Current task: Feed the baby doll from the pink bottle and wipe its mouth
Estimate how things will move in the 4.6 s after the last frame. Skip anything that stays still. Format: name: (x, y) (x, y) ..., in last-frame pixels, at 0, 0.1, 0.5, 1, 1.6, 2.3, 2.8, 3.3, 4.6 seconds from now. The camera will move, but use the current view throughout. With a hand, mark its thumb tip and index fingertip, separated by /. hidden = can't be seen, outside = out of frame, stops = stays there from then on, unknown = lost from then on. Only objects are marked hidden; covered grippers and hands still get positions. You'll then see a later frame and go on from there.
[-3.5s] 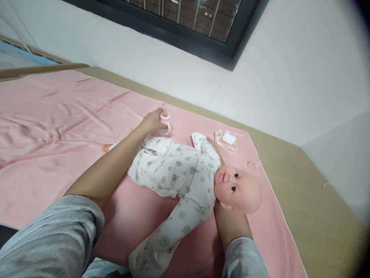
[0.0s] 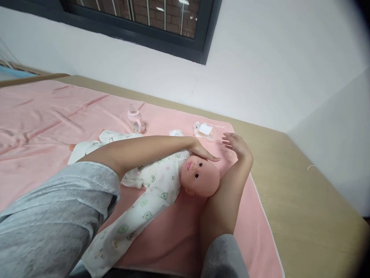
white wipe: (205, 129) (205, 129) (205, 129) (205, 129) (205, 128) (186, 137) (173, 151) (175, 158) (187, 166)
right hand: (227, 134)/(225, 136) (232, 135)/(231, 136) (284, 113)/(270, 109) (214, 130)/(212, 128) (210, 129)/(209, 126) (191, 136)/(184, 134) (187, 141)/(177, 131) (203, 145)/(198, 140) (206, 143)/(203, 140)

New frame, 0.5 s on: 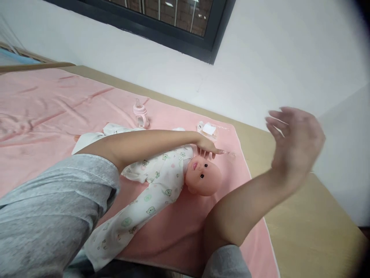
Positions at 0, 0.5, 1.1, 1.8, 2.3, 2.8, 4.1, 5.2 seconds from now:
white wipe: (209, 129) (209, 129) (209, 128) (192, 136) (180, 149) (180, 155) (190, 165) (195, 159)
left hand: (226, 156)/(213, 161) (207, 148)/(204, 146) (190, 153)/(192, 148) (186, 141)/(192, 117) (181, 153)/(178, 149) (185, 156)/(184, 156) (189, 165)/(190, 169) (191, 159)/(196, 164)
right hand: (294, 119)/(280, 114) (218, 131)/(216, 129) (214, 129)/(213, 127) (198, 135)/(190, 132) (195, 140)/(186, 129) (207, 145)/(202, 140) (209, 143)/(206, 140) (209, 143)/(206, 140)

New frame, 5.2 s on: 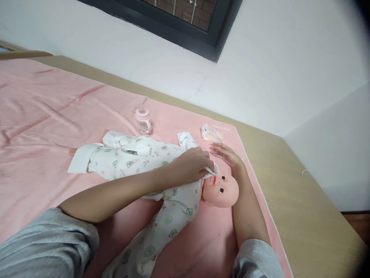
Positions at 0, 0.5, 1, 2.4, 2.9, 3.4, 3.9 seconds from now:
left hand: (209, 171)/(214, 176) (205, 167)/(214, 174) (205, 172)/(220, 180) (201, 175)/(216, 184) (201, 175)/(214, 183) (201, 170)/(212, 179) (201, 169)/(212, 176)

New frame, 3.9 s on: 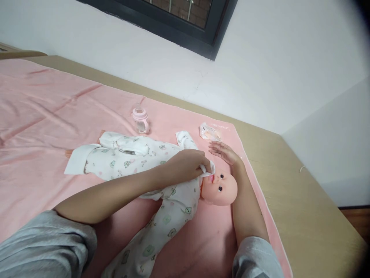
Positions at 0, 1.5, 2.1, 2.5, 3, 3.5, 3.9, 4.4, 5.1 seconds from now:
white wipe: (209, 169) (213, 172) (210, 177) (210, 175) (207, 171) (211, 169) (214, 170) (213, 173) (209, 158)
left hand: (200, 168)/(210, 175) (202, 169)/(217, 178) (200, 172)/(213, 184) (201, 171)/(213, 181) (198, 168)/(208, 179) (201, 166)/(213, 175) (202, 166)/(216, 177) (202, 169)/(216, 179) (198, 157)/(212, 165)

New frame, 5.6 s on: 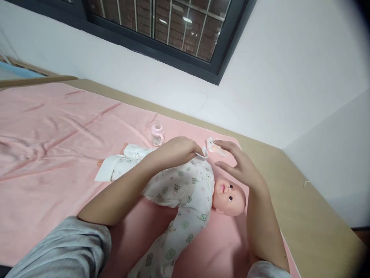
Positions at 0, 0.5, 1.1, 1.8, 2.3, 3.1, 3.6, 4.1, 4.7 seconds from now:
pink baby bottle: (157, 134) (157, 134) (157, 134) (157, 134) (156, 134) (157, 130) (180, 126) (213, 160) (215, 167)
white wipe: (202, 154) (201, 159) (227, 162) (218, 142) stops
clear bottle cap: hidden hidden hidden (239, 167) (239, 167) (241, 170) (251, 159) (232, 153) (234, 161)
left hand: (192, 153)/(203, 159) (188, 144)/(196, 140) (157, 125)/(153, 117) (155, 126)/(149, 114) (156, 138)/(158, 128) (160, 134)/(160, 123) (182, 133)/(182, 111) (211, 172)/(223, 139) (220, 186)/(229, 156)
right hand: (217, 163)/(214, 143) (212, 158)/(213, 155) (231, 160)/(235, 158) (219, 147)/(222, 139) (245, 160)/(247, 157) (235, 170)/(248, 163) (244, 161)/(258, 154) (230, 168)/(257, 149) (213, 189)/(245, 149)

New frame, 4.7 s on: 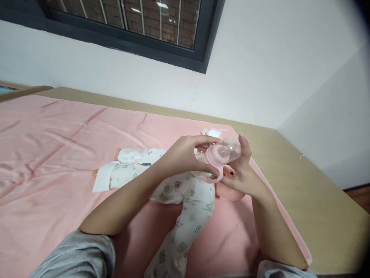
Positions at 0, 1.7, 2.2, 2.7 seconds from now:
pink baby bottle: (213, 158) (250, 154) stops
clear bottle cap: (230, 150) (258, 148) stops
right hand: (214, 180)/(240, 135) (247, 155)/(261, 144) stops

